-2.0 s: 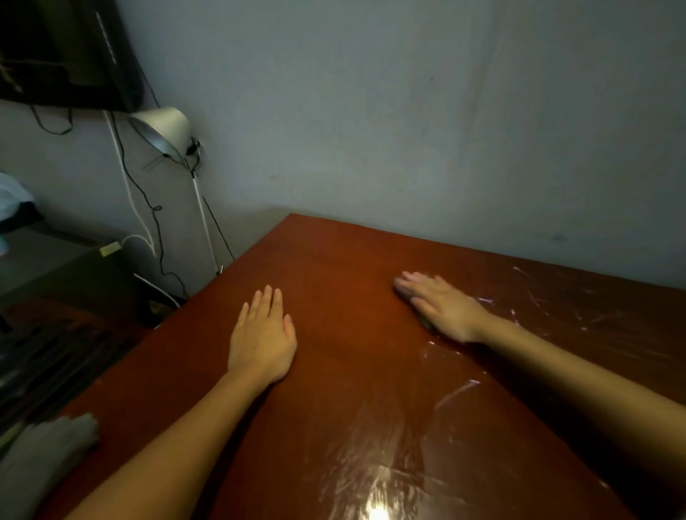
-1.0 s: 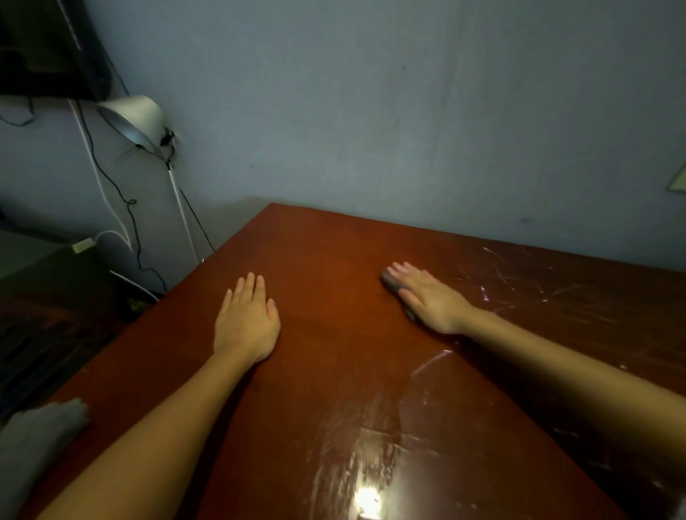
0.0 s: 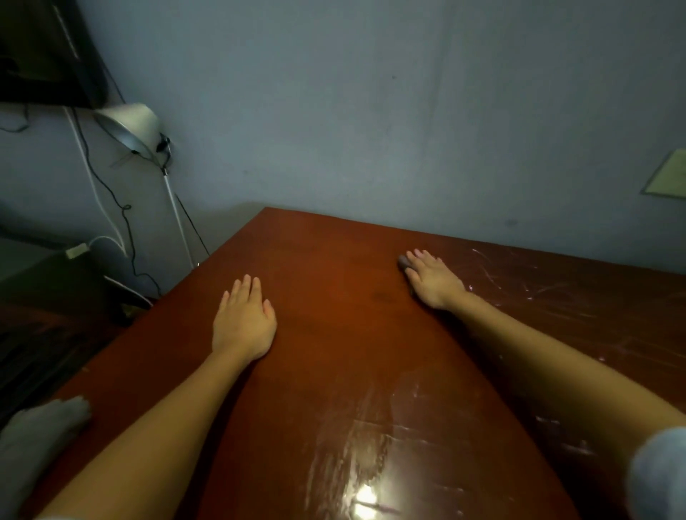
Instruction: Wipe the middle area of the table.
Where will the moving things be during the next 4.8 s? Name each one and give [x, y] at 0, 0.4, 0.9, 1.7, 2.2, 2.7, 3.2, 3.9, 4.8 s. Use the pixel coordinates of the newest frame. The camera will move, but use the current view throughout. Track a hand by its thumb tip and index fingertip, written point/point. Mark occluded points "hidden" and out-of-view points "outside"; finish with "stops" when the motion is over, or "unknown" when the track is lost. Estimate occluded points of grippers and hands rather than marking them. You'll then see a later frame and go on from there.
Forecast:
small dark gray wiping cloth: [412, 269] [338, 331] [396, 300] [402, 341] [329, 460] [347, 373] outside outside outside
left hand: [267, 294]/[253, 272] [261, 302]/[259, 278] [272, 390]/[269, 343] [258, 415]/[254, 368] [257, 414]/[252, 367] [259, 414]/[254, 369] [257, 414]/[252, 370] [255, 427]/[250, 381] [370, 473]/[375, 415]
right hand: [405, 266]/[408, 250] [339, 336]/[328, 301] [387, 296]/[392, 274] [394, 340]/[393, 310] [329, 472]/[313, 410] [335, 380]/[347, 339] outside/[361, 495] outside outside

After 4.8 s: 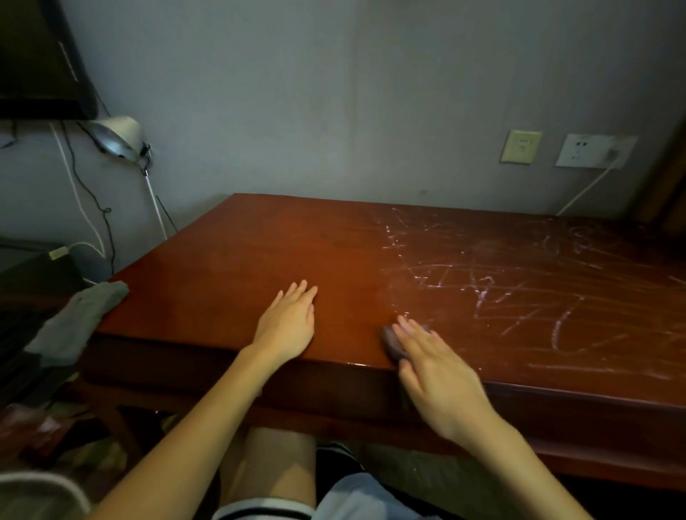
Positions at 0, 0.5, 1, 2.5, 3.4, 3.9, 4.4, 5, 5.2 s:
small dark gray wiping cloth: [400, 347] [346, 302] [432, 318] [370, 336] [390, 318] [342, 274] [408, 272] [398, 284] [412, 262]
left hand: [311, 300]/[315, 278] [310, 299]/[315, 278] [311, 299]/[315, 278] [309, 298]/[313, 277] [309, 298]/[311, 277] [309, 299]/[311, 277] [311, 297]/[312, 274] [346, 270]/[341, 248] [349, 269]/[342, 249]
right hand: [402, 360]/[390, 313] [337, 305]/[343, 279] [428, 314]/[429, 288] [369, 337]/[359, 302] [389, 318]/[380, 288] [339, 274]/[344, 254] [403, 269]/[408, 252] [399, 281]/[391, 262] [407, 259]/[412, 243]

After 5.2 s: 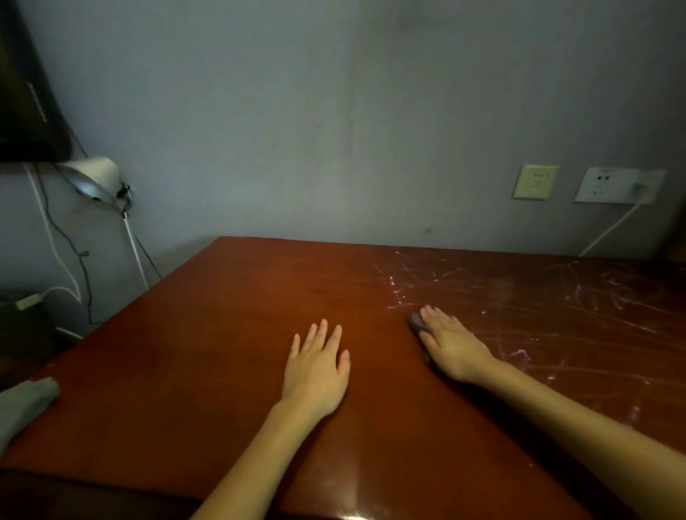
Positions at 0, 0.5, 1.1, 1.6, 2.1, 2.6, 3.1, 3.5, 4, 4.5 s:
small dark gray wiping cloth: [424, 329] [370, 339] [373, 283] [422, 313] [356, 280] [401, 290] [328, 292] [409, 296] [360, 310] [421, 277]
left hand: [347, 344]/[338, 315] [347, 345]/[339, 316] [348, 342]/[340, 313] [348, 343]/[338, 313] [347, 338]/[339, 309] [347, 340]/[339, 307] [320, 309]/[309, 284] [321, 309]/[312, 288] [321, 308]/[311, 288] [356, 294]/[352, 276]
right hand: [419, 326]/[423, 303] [368, 338]/[352, 316] [368, 284]/[370, 270] [419, 312]/[409, 296] [352, 280]/[348, 273] [398, 286]/[395, 272] [327, 295]/[317, 281] [406, 294]/[392, 282] [359, 310]/[347, 289] [417, 275]/[417, 262]

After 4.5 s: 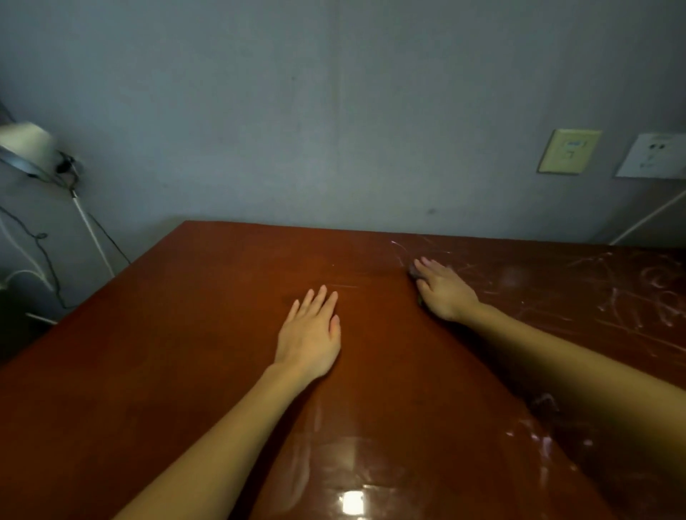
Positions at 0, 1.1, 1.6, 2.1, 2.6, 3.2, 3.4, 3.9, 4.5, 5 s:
small dark gray wiping cloth: [421, 278] [398, 243] [374, 270] [380, 235] [336, 278] [372, 246] [338, 262] [392, 282] [401, 240] [430, 259]
left hand: [338, 309]/[335, 282] [337, 294]/[331, 268] [337, 293]/[330, 268] [337, 293]/[328, 266] [334, 292]/[316, 266] [336, 292]/[318, 265] [334, 292]/[318, 266] [368, 296]/[363, 267] [394, 284]/[378, 259] [394, 285]/[378, 260]
right hand: [416, 277]/[416, 258] [392, 243]/[397, 233] [372, 271]/[362, 255] [373, 237]/[377, 231] [336, 281]/[322, 264] [366, 246]/[369, 232] [334, 264]/[330, 248] [390, 284]/[381, 263] [399, 239]/[397, 227] [426, 261]/[424, 244]

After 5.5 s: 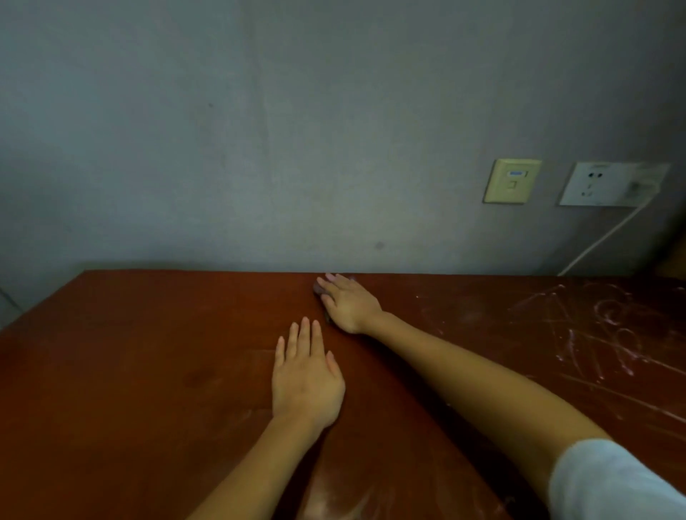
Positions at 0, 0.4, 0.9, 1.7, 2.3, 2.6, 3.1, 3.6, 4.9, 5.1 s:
small dark gray wiping cloth: [326, 292] [394, 277] [369, 318] [422, 292] [333, 313] [385, 292] [402, 364] [368, 331] [457, 427] outside
left hand: [330, 343]/[313, 311] [331, 341]/[314, 309] [331, 342]/[313, 311] [331, 342]/[313, 311] [330, 343]/[314, 312] [330, 343]/[314, 312] [329, 350]/[315, 321] [309, 392]/[302, 353] [282, 477]/[281, 417] [282, 479]/[281, 419]
right hand: [324, 293]/[321, 277] [390, 277]/[392, 264] [365, 323]/[362, 298] [417, 295]/[420, 277] [329, 316]/[331, 294] [380, 293]/[381, 277] [397, 369]/[402, 334] [362, 334]/[366, 310] [449, 433]/[454, 392] outside/[459, 483]

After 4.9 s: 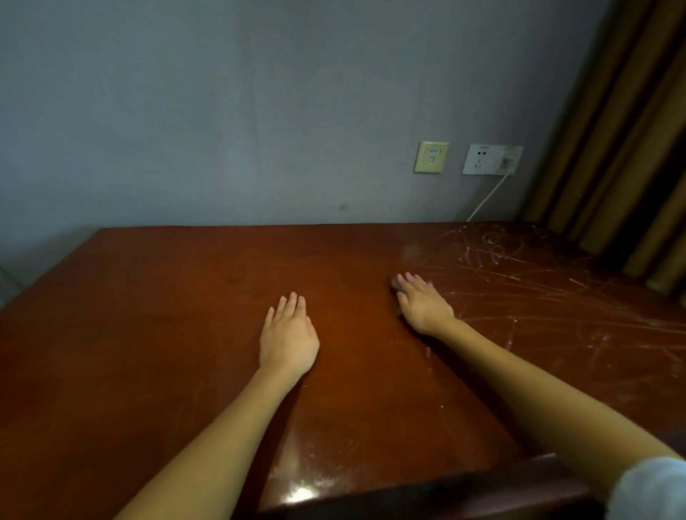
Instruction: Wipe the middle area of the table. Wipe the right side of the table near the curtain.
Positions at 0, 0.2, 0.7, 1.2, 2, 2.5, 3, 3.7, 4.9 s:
small dark gray wiping cloth: [402, 289] [404, 326] [342, 300] [406, 359] [445, 391] [380, 366] [458, 425] [476, 388] [418, 337]
left hand: [307, 311]/[300, 288] [307, 312]/[300, 289] [305, 320]/[298, 296] [305, 324]/[297, 300] [306, 337]/[295, 314] [310, 359]/[293, 333] [339, 371]/[313, 343] [345, 376]/[321, 344] [404, 346]/[392, 316]
right hand: [398, 289]/[399, 274] [401, 329]/[403, 304] [338, 300]/[340, 282] [401, 365]/[404, 331] [443, 395]/[443, 355] [382, 369]/[375, 336] [459, 435]/[448, 381] [477, 393]/[466, 355] [418, 341]/[410, 316]

